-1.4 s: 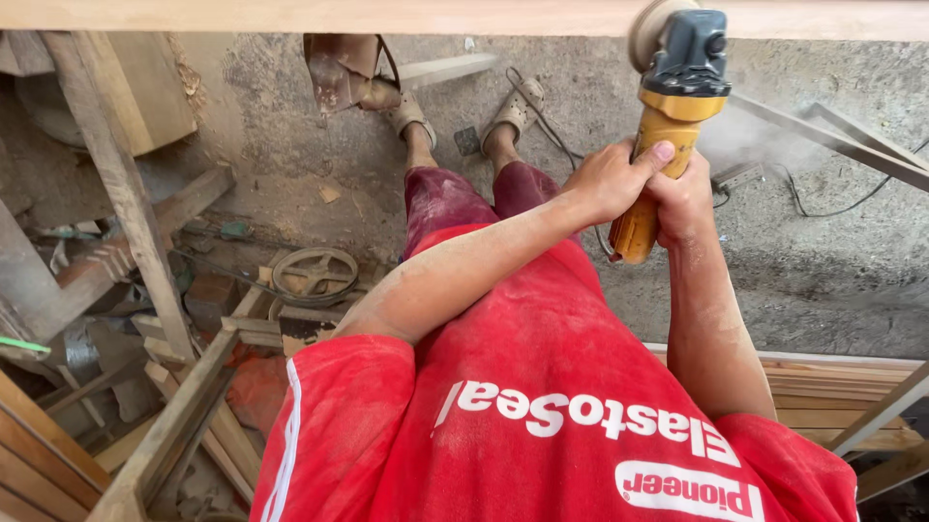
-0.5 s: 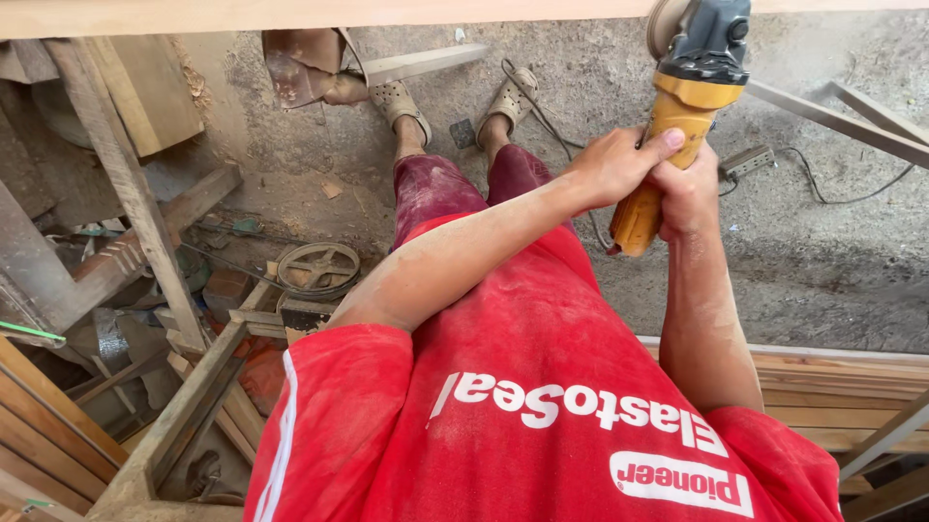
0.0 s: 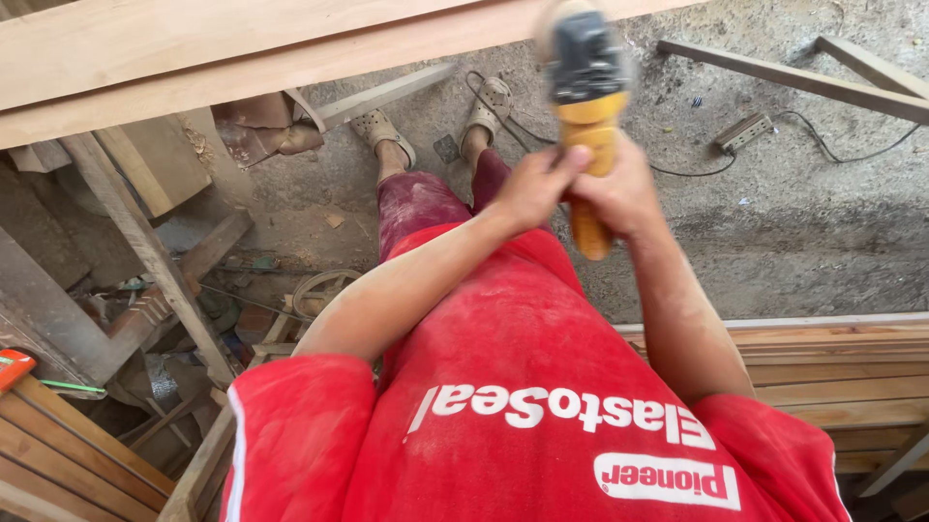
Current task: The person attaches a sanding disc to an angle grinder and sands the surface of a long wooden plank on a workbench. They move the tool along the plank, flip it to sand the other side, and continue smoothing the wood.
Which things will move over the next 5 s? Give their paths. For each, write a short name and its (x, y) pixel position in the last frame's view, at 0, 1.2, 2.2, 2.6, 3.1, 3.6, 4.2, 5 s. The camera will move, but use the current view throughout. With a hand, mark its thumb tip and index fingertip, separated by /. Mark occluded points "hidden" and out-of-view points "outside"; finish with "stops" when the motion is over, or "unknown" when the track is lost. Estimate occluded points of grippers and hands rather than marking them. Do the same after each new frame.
yellow and black angle grinder: (589, 125) (670, 118) (311, 154) (175, 171) (205, 171) (266, 161) (157, 183) (32, 192)
left hand: (581, 151)/(589, 159) (663, 140)/(660, 147) (309, 180)/(358, 169) (169, 198)/(235, 185) (195, 194)/(262, 186) (262, 182)/(320, 176) (156, 207)/(217, 188) (17, 218)/(94, 193)
right hand: (569, 174)/(575, 136) (654, 167)/(655, 131) (315, 203)/(314, 175) (185, 218)/(190, 188) (201, 219)/(208, 184) (260, 210)/(270, 180) (153, 230)/(157, 202) (43, 236)/(52, 206)

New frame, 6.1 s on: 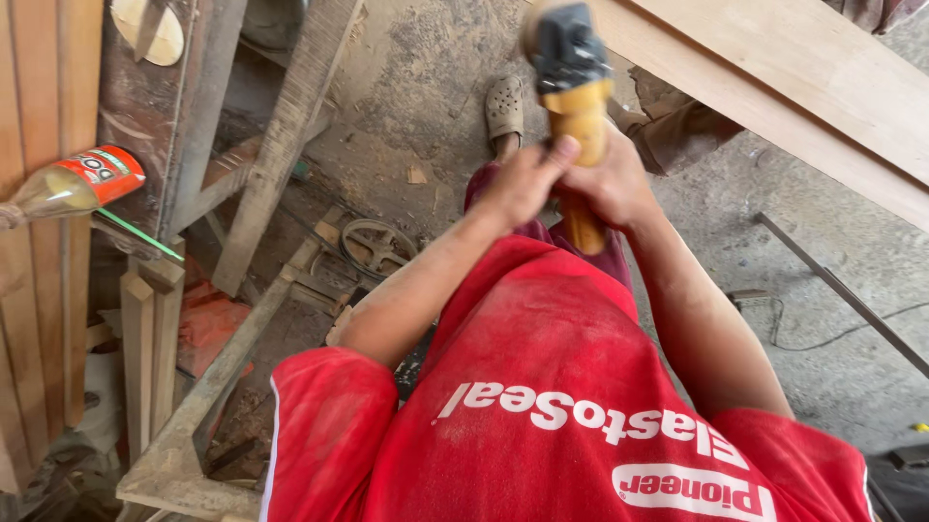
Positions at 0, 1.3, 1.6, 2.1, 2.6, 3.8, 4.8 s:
yellow and black angle grinder: (576, 119) outside outside outside outside outside outside
left hand: (570, 142)/(582, 154) outside/(909, 297) outside (925, 230)/outside outside outside outside
right hand: (559, 171)/(564, 135) outside outside outside outside outside outside

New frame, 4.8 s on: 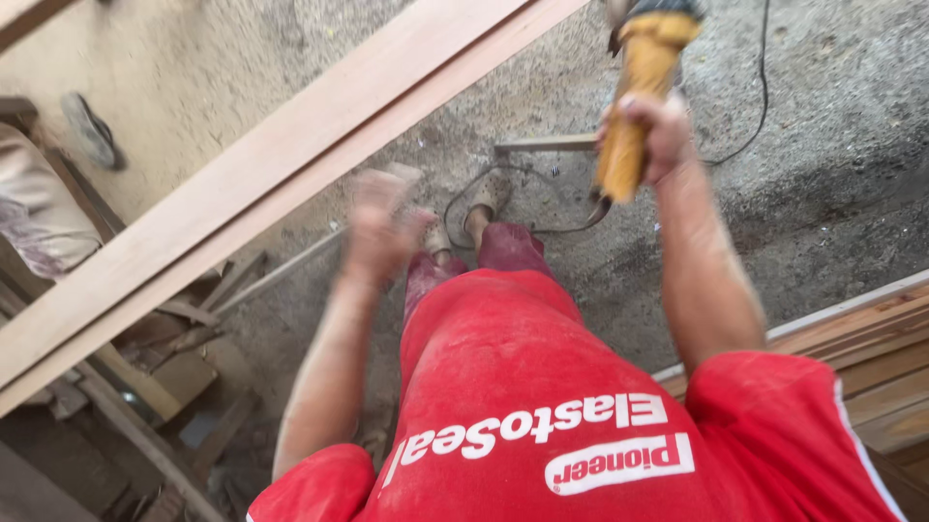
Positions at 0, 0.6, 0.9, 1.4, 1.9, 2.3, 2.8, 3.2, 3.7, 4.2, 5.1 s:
yellow and black angle grinder: (644, 75) (590, 253) (739, 300) outside outside outside outside outside outside outside outside
black power cord: (549, 231) (549, 231) (500, 292) (606, 292) (691, 241) (697, 195) (851, 58) outside (762, 14) stops
left hand: (426, 219)/(412, 184) (531, 370)/(552, 323) (541, 328)/(547, 315) (570, 270)/(568, 267) (638, 251)/(628, 249) (652, 245)/(640, 243) (909, 209)/(879, 221) outside/(892, 51) outside outside outside
right hand: (622, 107)/(620, 91) (575, 274)/(559, 247) (717, 325)/(699, 287) outside outside outside outside outside outside outside outside

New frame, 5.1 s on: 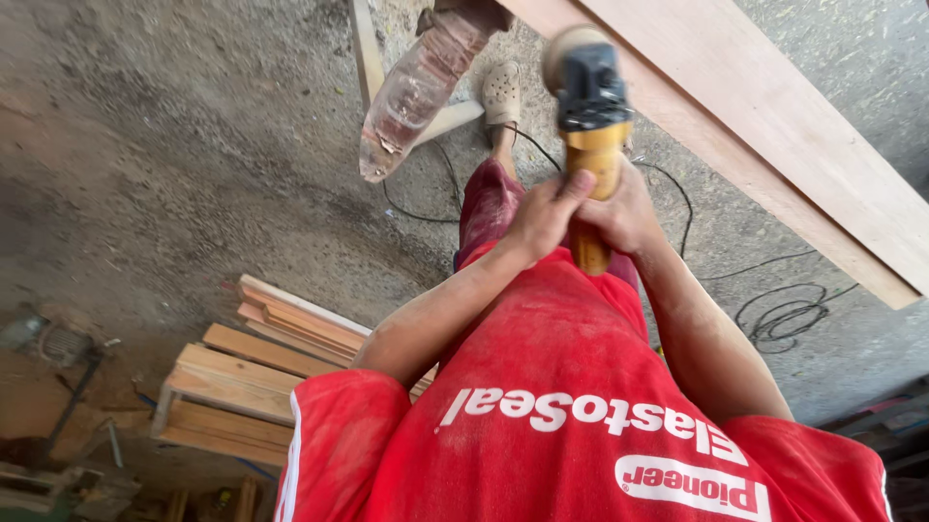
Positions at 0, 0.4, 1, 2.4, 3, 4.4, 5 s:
yellow and black angle grinder: (592, 151) (523, 103) (590, 160) (615, 172) (752, 268) (633, 188) (667, 200)
left hand: (583, 175)/(592, 177) (509, 127)/(534, 133) (579, 182)/(590, 190) (601, 187)/(604, 200) (748, 280)/(729, 282) (626, 208)/(632, 207) (663, 222)/(650, 227)
right hand: (565, 199)/(575, 163) (505, 154)/(524, 117) (567, 205)/(579, 164) (602, 214)/(606, 179) (739, 301)/(742, 274) (615, 230)/(621, 197) (640, 236)/(646, 208)

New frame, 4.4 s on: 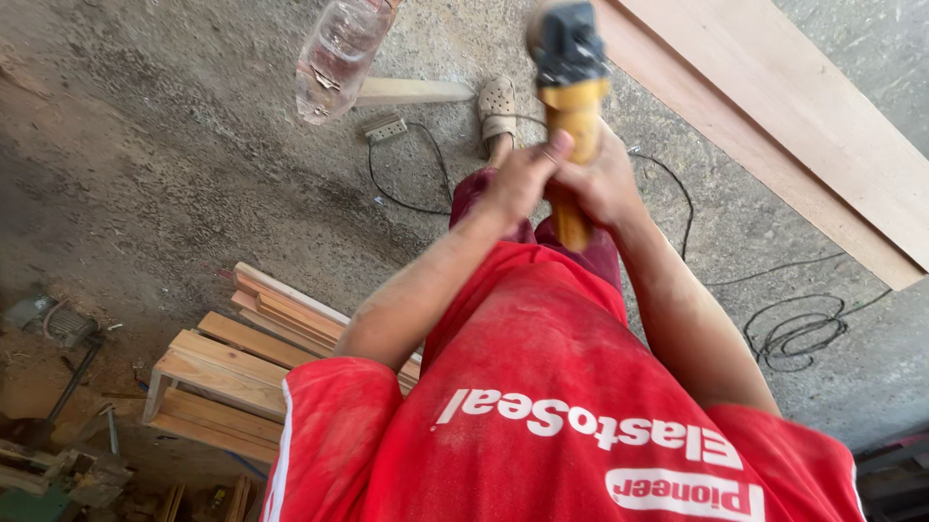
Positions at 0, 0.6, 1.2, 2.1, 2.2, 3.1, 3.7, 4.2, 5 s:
yellow and black angle grinder: (572, 119) (610, 134) (472, 36) (511, 77) (552, 102) (725, 250) (518, 87) (612, 170) (721, 261)
left hand: (560, 137)/(580, 151) (602, 154)/(602, 175) (451, 55)/(498, 88) (496, 93)/(525, 118) (539, 122)/(563, 149) (714, 264)/(679, 273) (501, 106)/(527, 122) (592, 184)/(572, 173) (646, 80)/outside
right hand: (549, 163)/(560, 131) (577, 171)/(589, 145) (447, 84)/(465, 53) (485, 116)/(500, 77) (525, 147)/(540, 112) (693, 269)/(705, 248) (491, 133)/(510, 99) (586, 216)/(605, 181) (694, 291)/(711, 263)

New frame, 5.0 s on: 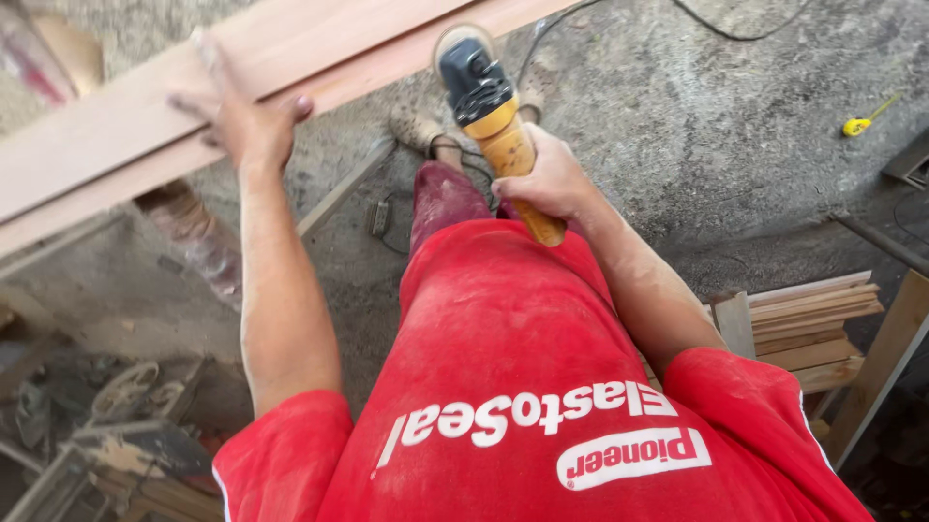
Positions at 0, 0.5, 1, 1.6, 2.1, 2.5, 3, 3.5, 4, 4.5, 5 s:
yellow and black angle grinder: (499, 136) (718, 50) (548, 106) (512, 102) (670, 39) outside (693, 43) outside (729, 22) (623, 62) (740, 14)
left hand: (313, 99)/(185, 24) (306, 109)/(179, 43) (309, 102)/(196, 51) (309, 98)/(225, 75) (313, 102)/(199, 45) (304, 115)/(192, 50) (302, 119)/(186, 49) (299, 114)/(184, 52) (301, 121)/(190, 48) (302, 120)/(195, 52) (300, 120)/(195, 56)
right hand: (500, 186)/(502, 142) (692, 91)/(693, 61) (558, 157)/(557, 114) (521, 154)/(518, 110) (660, 100)/(656, 57) (777, 49)/(778, 13) (683, 104)/(680, 57) (753, 59)/(753, 19) (708, 80)/(705, 40) (626, 120)/(618, 73) (720, 72)/(717, 37)

